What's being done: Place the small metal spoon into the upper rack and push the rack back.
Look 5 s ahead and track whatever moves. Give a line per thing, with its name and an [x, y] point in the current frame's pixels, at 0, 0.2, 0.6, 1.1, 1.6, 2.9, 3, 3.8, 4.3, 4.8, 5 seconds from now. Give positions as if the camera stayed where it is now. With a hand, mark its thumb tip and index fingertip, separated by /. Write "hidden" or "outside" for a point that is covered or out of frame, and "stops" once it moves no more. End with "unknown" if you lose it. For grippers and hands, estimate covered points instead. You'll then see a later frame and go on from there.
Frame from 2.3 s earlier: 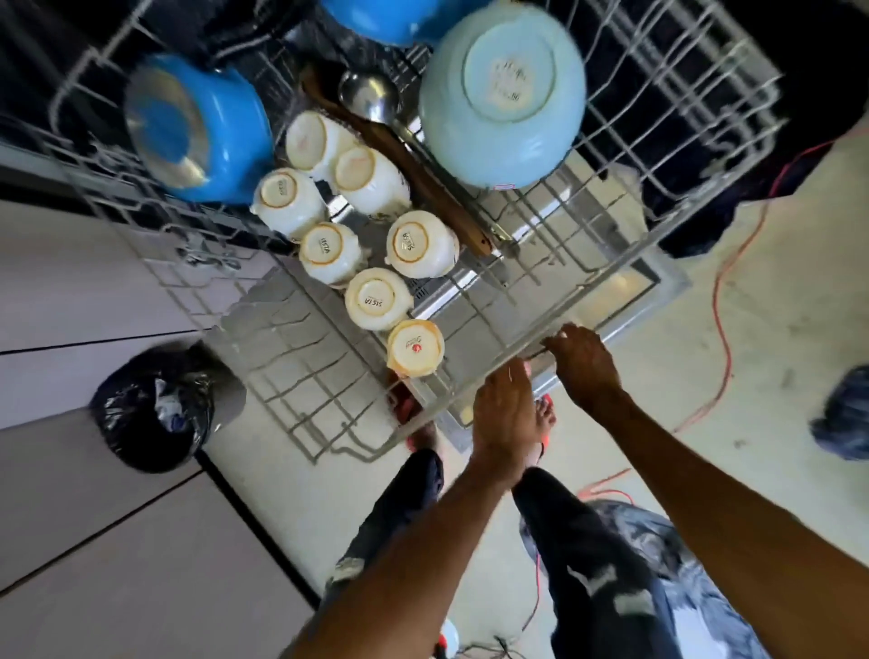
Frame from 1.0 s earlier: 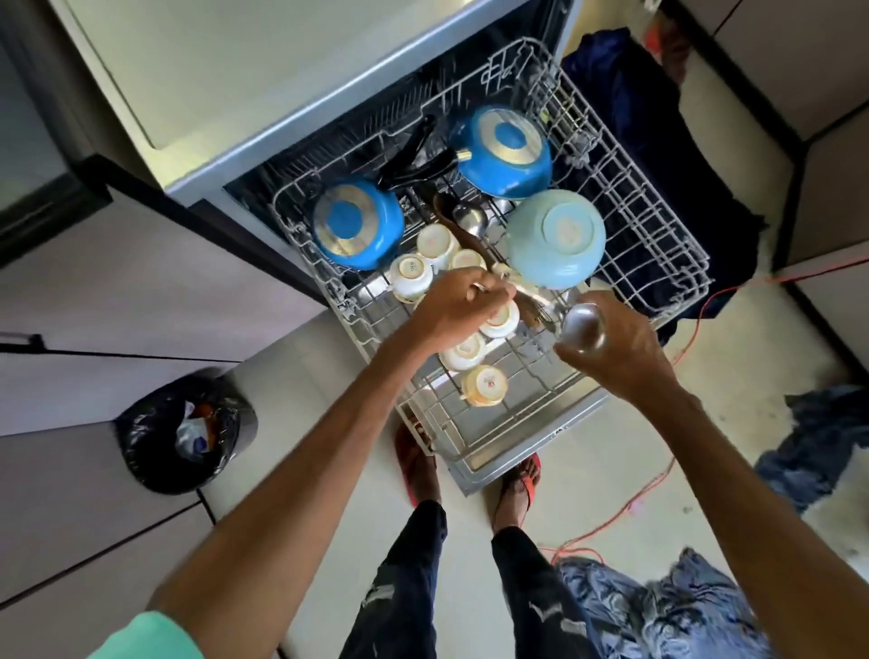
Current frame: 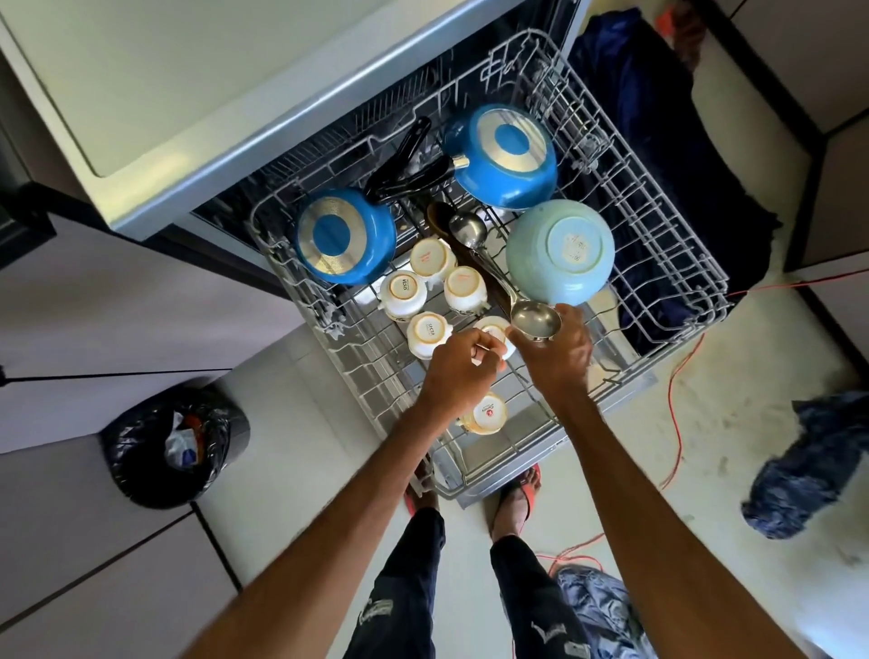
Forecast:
small metal ladle spoon: [536, 322] [534, 320] [532, 318] [539, 309] [537, 315] [388, 91] stops
upper dishwasher rack: [486, 258] [486, 258] [486, 258] [486, 258] [486, 258] [485, 259] [483, 255] [447, 196] [423, 168] [403, 145] [397, 142]
left hand: [499, 352]/[501, 354] [500, 356]/[499, 355] [498, 359]/[499, 362] [502, 368]/[505, 372] [514, 378]/[517, 382] [524, 451]/[529, 445] [521, 446]/[523, 441] [458, 352]/[463, 345] [415, 289]/[426, 285] [354, 202]/[359, 203] [352, 189]/[357, 191]
right hand: [510, 332]/[553, 314] [532, 335]/[546, 327] [536, 315]/[537, 330] [553, 320]/[566, 321] [553, 354]/[556, 351] [596, 393]/[605, 388] [599, 386]/[602, 379] [531, 296]/[540, 283] [492, 236]/[510, 228] [429, 146]/[458, 144] [430, 136]/[456, 134]

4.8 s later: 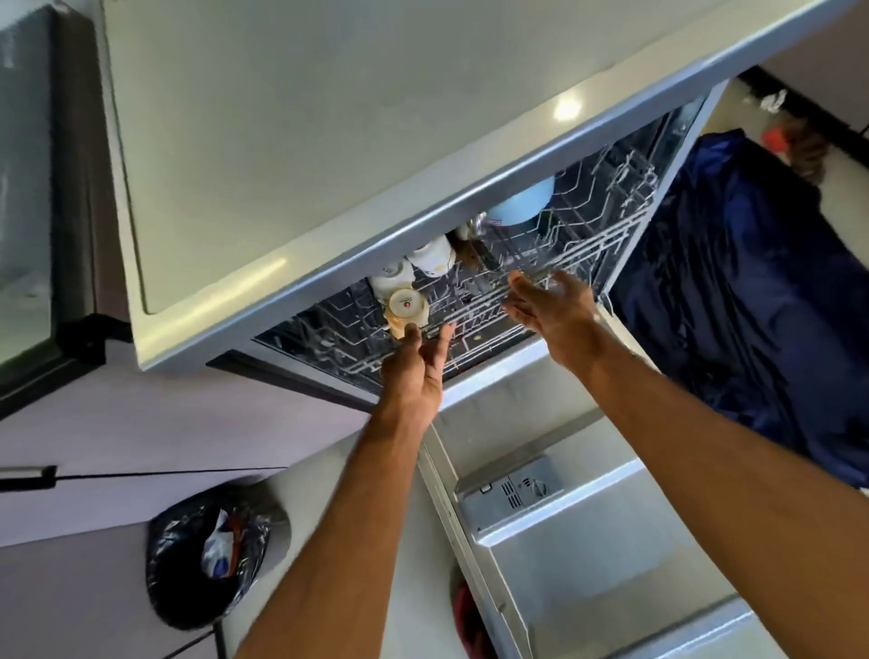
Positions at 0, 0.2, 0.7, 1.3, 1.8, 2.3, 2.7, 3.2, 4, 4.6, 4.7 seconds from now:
upper dishwasher rack: [482, 265] [476, 262] [461, 245] [458, 234] stops
lower dishwasher rack: hidden [494, 330] [494, 330] [494, 330] [494, 330] [487, 327] [507, 354] [543, 416] [564, 450] [559, 460] [559, 460]
left hand: [421, 327]/[428, 326] [421, 313]/[427, 313] [405, 297]/[407, 301] [405, 307]/[423, 313] [464, 379]/[445, 340] [469, 370]/[463, 344] [512, 428]/[512, 421] [582, 555]/[585, 549] outside/[603, 611] outside outside
right hand: [509, 276]/[543, 269] [511, 263]/[541, 258] [487, 261]/[497, 268] [516, 263]/[520, 265] [553, 362]/[551, 314] [509, 332]/[512, 326] [549, 409]/[566, 417] [625, 539]/[643, 546] [686, 619]/[661, 575] outside outside

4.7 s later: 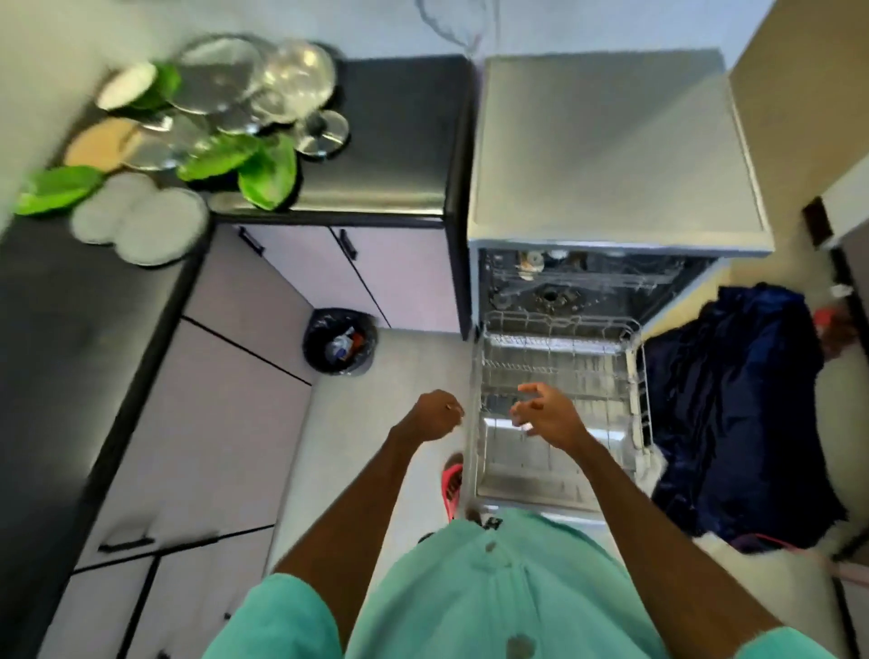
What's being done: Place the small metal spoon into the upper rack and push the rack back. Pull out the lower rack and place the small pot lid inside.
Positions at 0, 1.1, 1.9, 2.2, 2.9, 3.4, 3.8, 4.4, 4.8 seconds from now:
small glass lid with black knob: [320, 133] [320, 133] [320, 133] [320, 133] [341, 131] [343, 124] [338, 117] [355, 118] [372, 181]
medium-small glass lid: [242, 117] [242, 117] [242, 117] [242, 117] [250, 107] [246, 107] [253, 102] [289, 106] [307, 157]
left hand: [451, 423]/[455, 427] [245, 285]/[257, 291] [271, 166]/[280, 166] [275, 139]/[280, 138] [254, 115]/[261, 134] [250, 116]/[258, 122] [254, 115]/[254, 112] [276, 126]/[288, 126] [283, 181]/[289, 186]
right hand: [518, 412]/[521, 396] [309, 276]/[308, 274] [328, 155]/[332, 153] [322, 136]/[343, 131] [336, 135]/[344, 121] [336, 125]/[349, 110] [332, 118]/[345, 103] [355, 107]/[365, 112] [379, 180]/[365, 181]

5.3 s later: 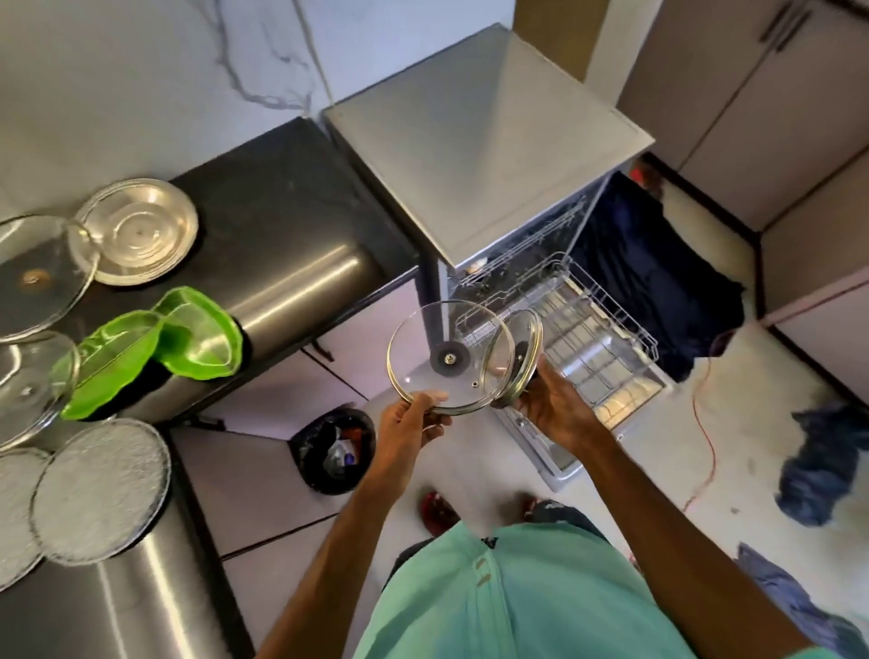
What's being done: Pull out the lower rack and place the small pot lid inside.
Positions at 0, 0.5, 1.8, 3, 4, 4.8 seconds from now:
small glass lid with black knob: [515, 357] [627, 347] [541, 390] [550, 385] [548, 377] [548, 377]
medium-small glass lid: [449, 357] [585, 345] [508, 371] [524, 366] [580, 346] [567, 367]
left hand: [439, 397]/[447, 402] [581, 381]/[580, 385] [509, 392]/[512, 395] [523, 387]/[526, 388] [567, 369]/[564, 380] [554, 393]/[551, 375]
right hand: [535, 354]/[507, 361] [646, 330]/[594, 353] [556, 397]/[551, 389] [565, 399]/[559, 387] [598, 350]/[597, 342] [579, 378]/[574, 363]

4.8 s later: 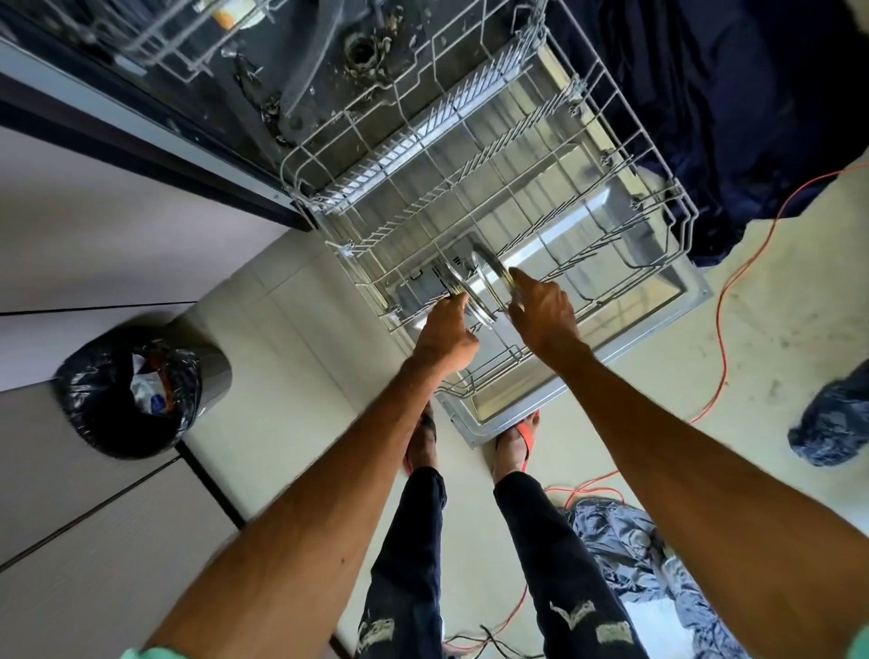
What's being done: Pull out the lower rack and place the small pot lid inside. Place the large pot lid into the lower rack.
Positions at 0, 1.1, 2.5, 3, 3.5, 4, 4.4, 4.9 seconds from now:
left hand: [460, 335]/[463, 290] [353, 413]/[364, 377] unknown
right hand: [516, 301]/[512, 269] [468, 340]/[465, 341] unknown

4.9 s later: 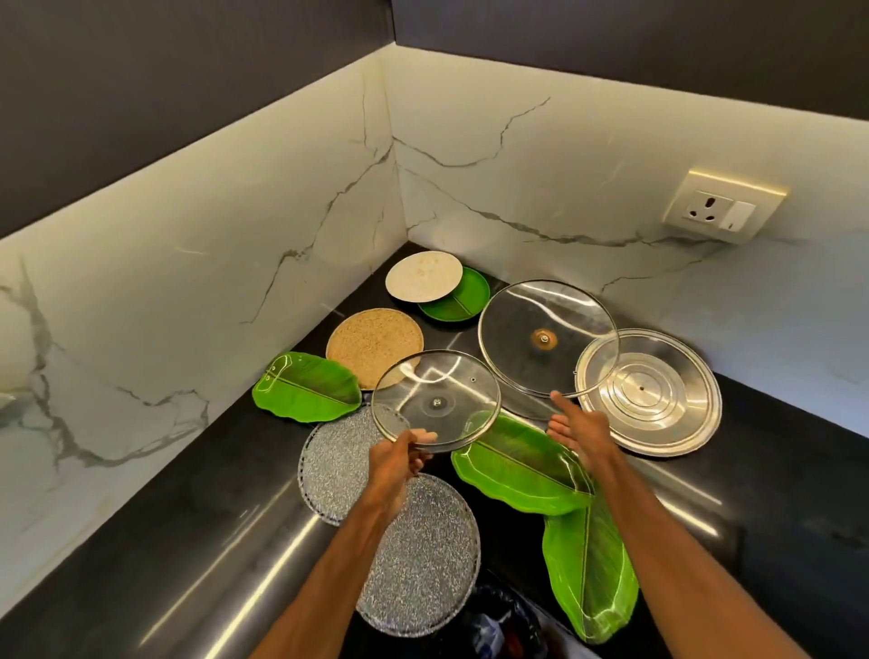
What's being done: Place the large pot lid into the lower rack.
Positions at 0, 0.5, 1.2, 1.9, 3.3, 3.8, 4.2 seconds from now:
medium glass lid with black knob: [436, 401] [413, 405] [443, 411] outside outside outside outside
large glass lid: [547, 338] [543, 343] [605, 484] outside outside outside outside
left hand: [427, 438]/[429, 440] [389, 458]/[403, 454] [413, 484]/[429, 465] outside outside outside outside
right hand: [549, 397]/[557, 411] [548, 383]/[546, 379] [622, 557]/[613, 533] outside outside outside outside

